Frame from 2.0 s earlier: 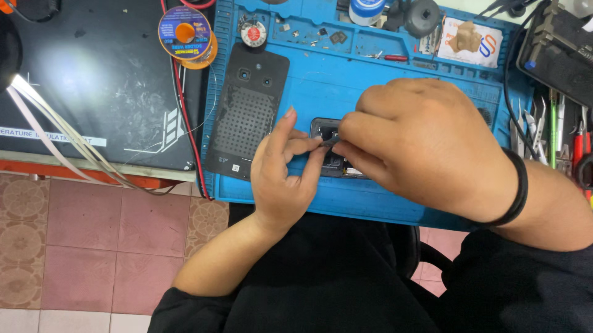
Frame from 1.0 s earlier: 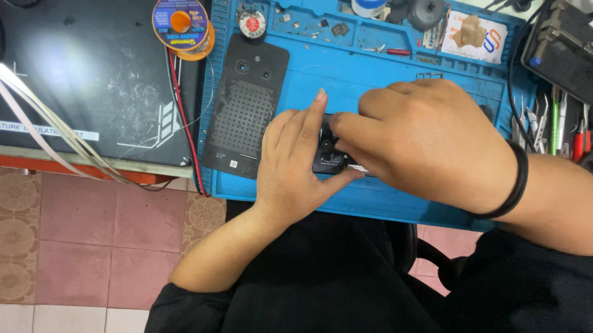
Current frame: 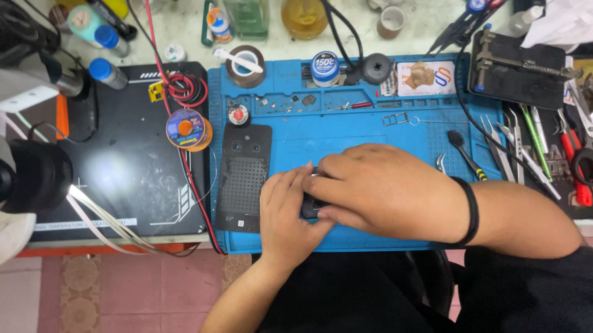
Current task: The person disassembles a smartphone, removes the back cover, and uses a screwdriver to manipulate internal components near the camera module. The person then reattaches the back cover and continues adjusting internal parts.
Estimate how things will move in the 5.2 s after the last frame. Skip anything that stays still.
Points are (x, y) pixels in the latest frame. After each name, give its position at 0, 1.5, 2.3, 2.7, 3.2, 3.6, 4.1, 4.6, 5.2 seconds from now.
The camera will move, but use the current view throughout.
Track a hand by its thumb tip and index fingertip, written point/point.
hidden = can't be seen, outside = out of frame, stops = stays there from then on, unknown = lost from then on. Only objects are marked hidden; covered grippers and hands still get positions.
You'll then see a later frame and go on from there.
left hand: (334, 206)/(308, 165) (331, 204)/(308, 172) (332, 207)/(304, 177) (328, 208)/(304, 182) (328, 208)/(304, 184) (327, 208)/(304, 185) (325, 206)/(303, 187) (324, 208)/(305, 178) (330, 207)/(308, 177)
right hand: (329, 214)/(310, 186) (333, 214)/(311, 189) (331, 214)/(307, 184) (327, 216)/(299, 190) (327, 218)/(297, 194) (328, 219)/(297, 195) (325, 220)/(296, 193) (323, 211)/(300, 180) (327, 209)/(303, 172)

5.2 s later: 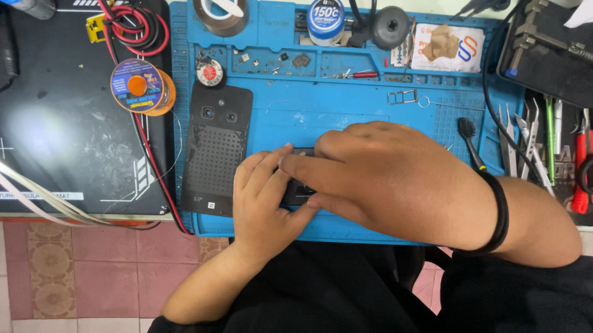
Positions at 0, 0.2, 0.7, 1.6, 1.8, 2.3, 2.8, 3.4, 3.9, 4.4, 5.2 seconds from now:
gray precision screwdriver: hidden hidden hidden (270, 64) (242, 55) (243, 47) (331, 150) (319, 177) (302, 194) hidden hidden
opened smartphone with exposed battery: (300, 190) (300, 191) (300, 194) (333, 180) (326, 181) (318, 181) (317, 177) (313, 174) (303, 174) (290, 166) (290, 161)
left hand: (319, 193)/(296, 158) (318, 193)/(296, 157) (317, 191)/(299, 158) (321, 190)/(294, 156) (320, 191)/(291, 156) (313, 188)/(288, 159) (289, 171)/(283, 158) (333, 208)/(257, 136) (328, 202)/(242, 140) (318, 185)/(247, 136) (316, 183)/(254, 139)
right hand: (316, 213)/(289, 166) (317, 212)/(290, 169) (323, 206)/(299, 168) (276, 73)/(273, 68) (240, 60)/(240, 54) (247, 49)/(245, 40) (333, 153)/(335, 135) (332, 182)/(330, 168) (313, 204)/(301, 187) (283, 206)/(270, 192) (284, 207)/(262, 194)

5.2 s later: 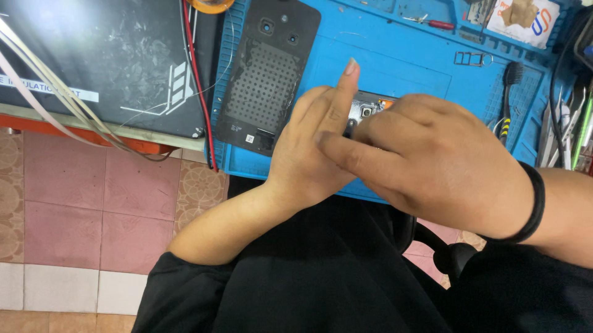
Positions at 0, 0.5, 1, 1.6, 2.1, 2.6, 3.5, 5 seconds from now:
gray precision screwdriver: hidden hidden outside (445, 93) (415, 127) (396, 142) hidden (369, 147)
opened smartphone with exposed battery: (369, 111) (399, 132) (399, 137) (409, 132) (409, 132) (402, 129) (391, 122) (394, 124)
left hand: (374, 147)/(345, 73) (384, 162)/(346, 67) (382, 159)/(352, 79) (356, 128)/(312, 68) (362, 133)/(342, 84) (381, 170)/(370, 95) (382, 173)/(375, 128) (379, 168)/(381, 115)

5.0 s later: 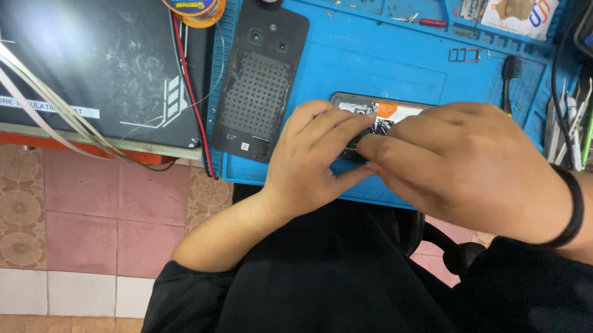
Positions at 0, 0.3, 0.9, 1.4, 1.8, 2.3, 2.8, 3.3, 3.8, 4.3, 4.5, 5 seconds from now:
gray precision screwdriver: (359, 148) (412, 130) (413, 121) (414, 81) (415, 49) (417, 105) (429, 102) (425, 110) (423, 113) (426, 121) (427, 121) (439, 104)
opened smartphone with exposed battery: (387, 122) (394, 129) (402, 136) stops
left hand: (373, 167)/(371, 115) (368, 152)/(367, 111) (354, 136)/(350, 103) (346, 132)/(339, 100) (347, 126)/(293, 77) (350, 132)/(294, 80) (351, 135)/(296, 85) (353, 140)/(318, 93) (357, 145)/(328, 100) (356, 147)/(320, 101) (359, 151)/(320, 102) (355, 147)/(313, 99)
right hand: (376, 171)/(369, 142) (413, 145)/(426, 106) (410, 123)/(421, 92) unknown

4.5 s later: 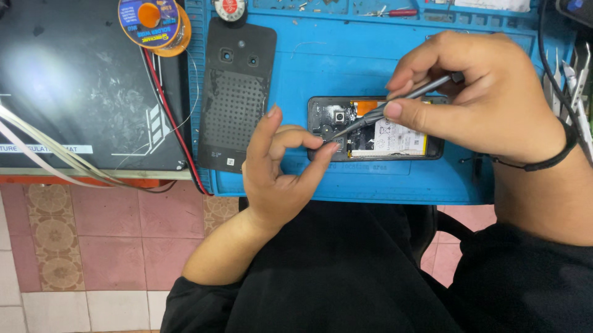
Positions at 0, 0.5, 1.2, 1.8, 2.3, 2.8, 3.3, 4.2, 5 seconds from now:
gray precision screwdriver: (391, 105) (400, 86) (421, 105) (370, 120) (357, 123) (353, 123) (369, 123) (404, 95) outside
left hand: (333, 146)/(273, 108) (328, 143)/(267, 106) (355, 158)/(299, 90) (357, 160)/(310, 85) (361, 166)/(325, 89) (364, 173)/(334, 91) (365, 171)/(332, 91) (330, 139)/(318, 113) (325, 140)/(302, 109)
right hand: (392, 114)/(399, 86) (409, 75)/(415, 61) (423, 112)/(445, 93) (382, 129)/(397, 113) (367, 129)/(367, 103) (362, 128)/(363, 104) (373, 137)/(372, 98) (396, 96)/(414, 69) outside

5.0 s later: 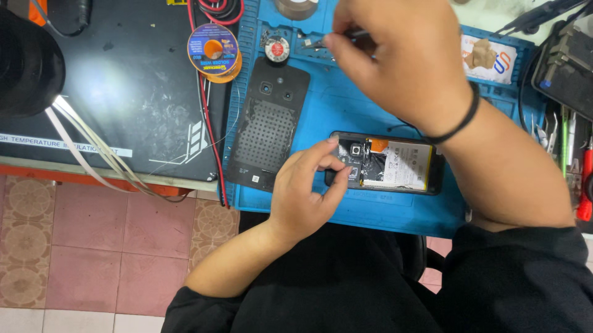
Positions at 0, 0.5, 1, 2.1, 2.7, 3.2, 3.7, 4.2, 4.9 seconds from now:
gray precision screwdriver: (338, 39) (408, 133) (427, 126) (405, 134) (407, 133) (416, 143) (453, 151) (418, 139) hidden
left hand: (345, 169)/(333, 140) (342, 163)/(307, 131) (335, 165)/(298, 135) (340, 173)/(306, 139) (340, 175)/(307, 140) (367, 183)/(333, 134) (381, 195)/(360, 121) stops
right hand: (336, 40)/(348, 38) (409, 130)/(424, 119) (427, 123)/(440, 110) (402, 131)/(409, 124) (405, 130)/(413, 122) (413, 142)/(426, 127) (447, 159)/(466, 142) (409, 147)/(416, 130) (395, 139)/(400, 110)

